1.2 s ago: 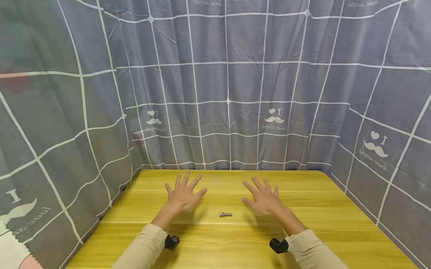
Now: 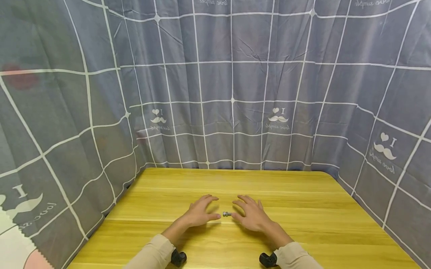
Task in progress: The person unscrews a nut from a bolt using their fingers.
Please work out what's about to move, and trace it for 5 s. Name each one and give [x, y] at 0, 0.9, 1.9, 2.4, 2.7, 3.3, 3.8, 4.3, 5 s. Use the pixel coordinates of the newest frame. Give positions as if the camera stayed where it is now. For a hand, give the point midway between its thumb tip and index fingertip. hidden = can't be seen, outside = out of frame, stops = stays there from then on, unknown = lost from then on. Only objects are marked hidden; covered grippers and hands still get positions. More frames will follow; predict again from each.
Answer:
silver metal bolt: [228, 214] [230, 214] [233, 198] [236, 181] [237, 174] [236, 170] stops
small silver hex nut: [227, 214] [227, 214] [230, 198] [233, 181] [235, 174] [236, 171] stops
left hand: [217, 207] [223, 215] [227, 200] [230, 182] [231, 175] [233, 170] stops
right hand: [230, 208] [232, 215] [236, 200] [239, 184] [240, 176] [235, 171] stops

